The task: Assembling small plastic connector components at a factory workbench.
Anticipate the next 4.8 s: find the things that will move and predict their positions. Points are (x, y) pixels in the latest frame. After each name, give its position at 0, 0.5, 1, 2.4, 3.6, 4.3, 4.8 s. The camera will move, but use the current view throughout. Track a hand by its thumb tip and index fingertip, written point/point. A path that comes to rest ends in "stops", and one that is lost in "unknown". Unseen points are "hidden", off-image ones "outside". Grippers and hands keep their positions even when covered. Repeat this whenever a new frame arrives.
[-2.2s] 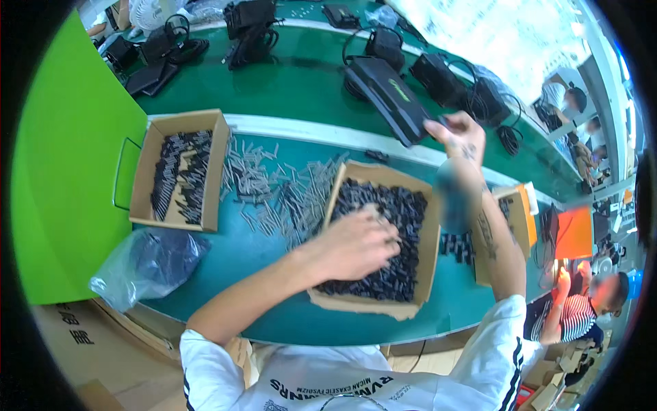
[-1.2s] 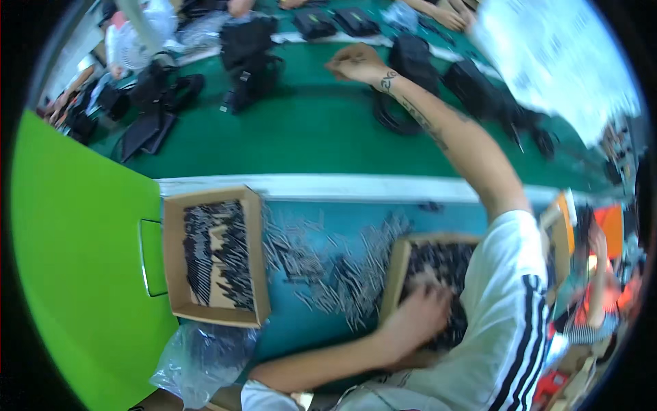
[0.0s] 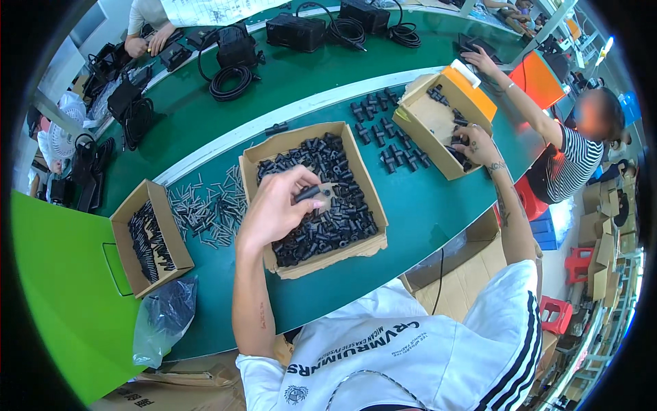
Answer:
black plastic T-connector: (307, 193) (279, 157) (264, 157) (271, 162) (278, 162) (286, 134) (297, 128)
left hand: (320, 202)/(317, 188) (288, 165)/(288, 151) (272, 161)/(272, 148) (243, 149)/(263, 168) (256, 148)/(266, 168) (285, 194)/(287, 188) (288, 182)/(290, 170)
right hand: (455, 148)/(457, 135) (462, 132)/(464, 126) (339, 187)/(330, 175) (285, 168)/(273, 147) (291, 170)/(273, 139) (296, 146)/(297, 128) (307, 137)/(307, 119)

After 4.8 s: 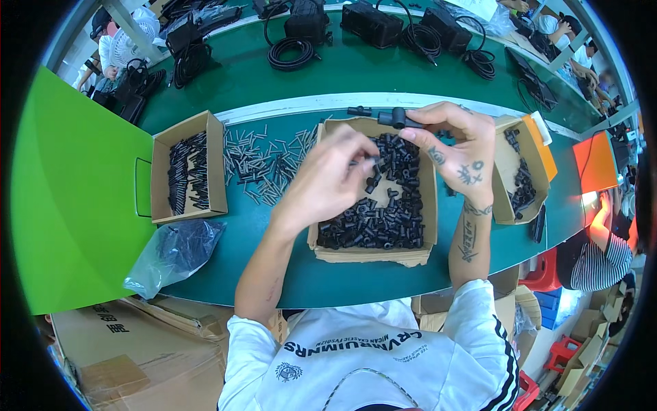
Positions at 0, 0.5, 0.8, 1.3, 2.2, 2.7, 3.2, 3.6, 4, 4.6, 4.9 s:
black plastic T-connector: (398, 118) (382, 135) (378, 134) (373, 132) (386, 185) (397, 203) (438, 233) (444, 175) stops
left hand: (363, 166)/(369, 155) (360, 134)/(371, 118) (365, 138)/(369, 115) (362, 137)/(366, 120) (370, 158)/(361, 144) (392, 158)/(407, 181) (423, 196)/(427, 211) (386, 186)/(377, 185) (350, 206)/(355, 190) (359, 191)/(360, 185) (368, 183)/(368, 175)
right hand: (405, 131)/(411, 114) (390, 149)/(396, 132) (386, 146)/(390, 129) (382, 144)/(384, 129) (386, 231)/(367, 148) (374, 245)/(409, 168) (439, 238)/(460, 194) (448, 192)/(449, 158) (451, 193)/(453, 157) (511, 204)/(512, 194) (517, 195)/(520, 188)

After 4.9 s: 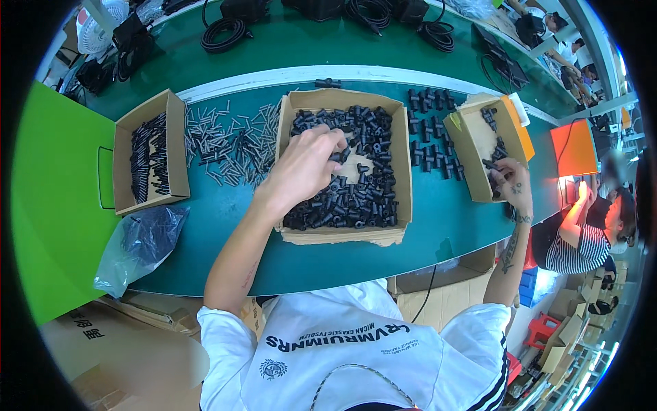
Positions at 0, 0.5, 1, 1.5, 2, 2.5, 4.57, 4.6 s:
black plastic T-connector: (338, 157) (341, 125) (346, 130) (350, 110) (347, 114) (350, 118) (361, 118) (360, 118)
short black plastic tube: (492, 177) (391, 143) (368, 167) hidden hidden hidden hidden hidden
left hand: (337, 159)/(337, 151) (352, 134)/(352, 114) (351, 136)/(348, 113) (337, 109)/(351, 110) (323, 91)/(344, 120) (327, 96)/(343, 126) (340, 124)/(343, 129) (338, 125)/(341, 130)
right hand: (494, 174)/(497, 167) (403, 153)/(406, 141) (372, 179)/(365, 165) (381, 127)/(373, 105) (363, 113)/(357, 93) (360, 131)/(358, 108) (386, 125)/(386, 106) (384, 126)/(383, 106)

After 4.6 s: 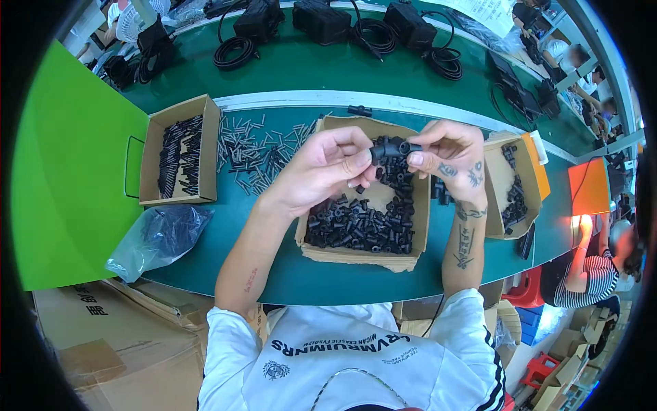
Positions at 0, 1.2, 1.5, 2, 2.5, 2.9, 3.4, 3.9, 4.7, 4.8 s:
black plastic T-connector: (388, 150) (383, 150) (381, 149) (384, 180) (401, 215) (398, 233) (397, 227) (396, 223) (431, 127) (433, 129)
left hand: (368, 155)/(370, 160) (373, 160)/(373, 148) (369, 153)/(368, 143) (369, 177)/(373, 158) (383, 178)/(385, 179) (389, 182)/(406, 217) (386, 181)/(403, 208) (388, 181)/(407, 207) (377, 205)/(380, 187) (377, 205)/(379, 186)
right hand: (409, 160)/(410, 140) (392, 159)/(394, 145) (386, 167)/(394, 150) (385, 221)/(376, 165) (383, 259)/(387, 190) (377, 268)/(390, 232) (388, 262)/(392, 221) (401, 253)/(388, 214) (427, 141)/(425, 106) (427, 143)/(425, 109)

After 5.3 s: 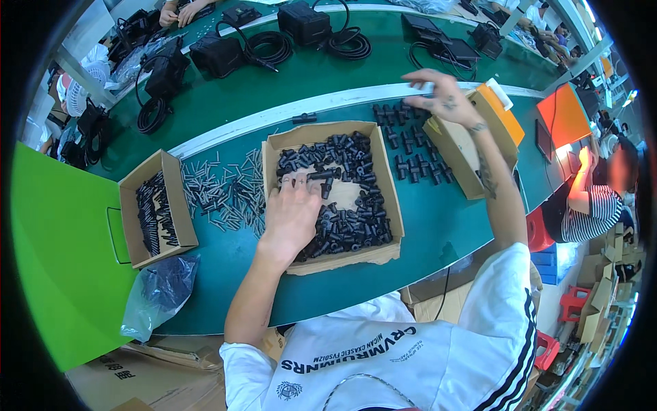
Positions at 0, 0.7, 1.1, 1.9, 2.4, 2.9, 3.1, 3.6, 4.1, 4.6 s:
black plastic T-connector: hidden hidden hidden (467, 108) (466, 109) (335, 147) (328, 144) (332, 139) (313, 155) (317, 142)
small black plastic fitting: hidden hidden hidden hidden (317, 166) (311, 172) (304, 169) (302, 162) hidden hidden
left hand: (304, 208)/(312, 185) (299, 219)/(307, 208) (299, 218)/(306, 215) (302, 233)/(315, 217) (320, 176)/(327, 160) (308, 154)/(319, 141) (302, 146)/(316, 137) (298, 142)/(321, 149) (295, 138)/(312, 156) (303, 141)/(314, 155)
right hand: (412, 107)/(409, 85) (466, 158)/(458, 150) (470, 136)/(467, 129) (467, 111)/(471, 101) (465, 105)/(468, 100) (352, 154)/(351, 134) (348, 149)/(347, 135) (346, 146)/(347, 133) (329, 159)/(327, 142) (328, 149)/(327, 133)

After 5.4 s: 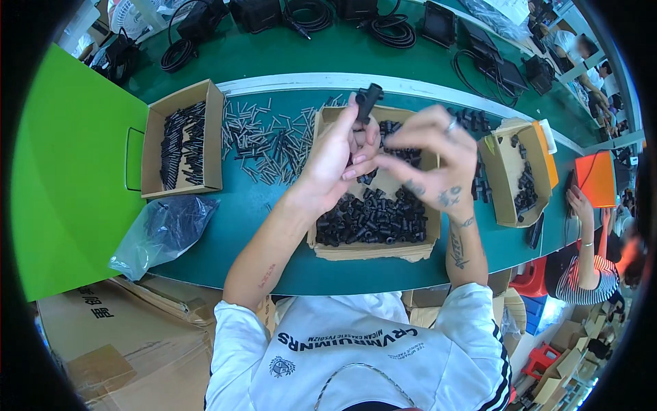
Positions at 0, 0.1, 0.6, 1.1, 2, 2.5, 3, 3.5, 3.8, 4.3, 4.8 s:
black plastic T-connector: (366, 102) (363, 98) (364, 100) (396, 131) (406, 134) (406, 135) (418, 158) (421, 153) (425, 167) (441, 229) (482, 156)
left hand: (352, 98)/(368, 136) (348, 95)/(366, 132) (347, 91)/(355, 132) (380, 107)/(360, 154) (397, 134)/(392, 131) (395, 136)/(388, 127) (408, 156)/(399, 148) (410, 153)/(397, 143) (413, 166)/(404, 152) (429, 207)/(422, 192) (384, 130)/(383, 133)
right hand: (381, 161)/(393, 133) (373, 180)/(382, 152) (410, 149)/(418, 131) (414, 143)/(419, 132) (414, 151)/(423, 129) (410, 158)/(418, 130) (398, 206)/(403, 131) (421, 180)/(439, 142) (446, 199)/(466, 128) (454, 254)/(438, 212) (477, 176)/(479, 130)

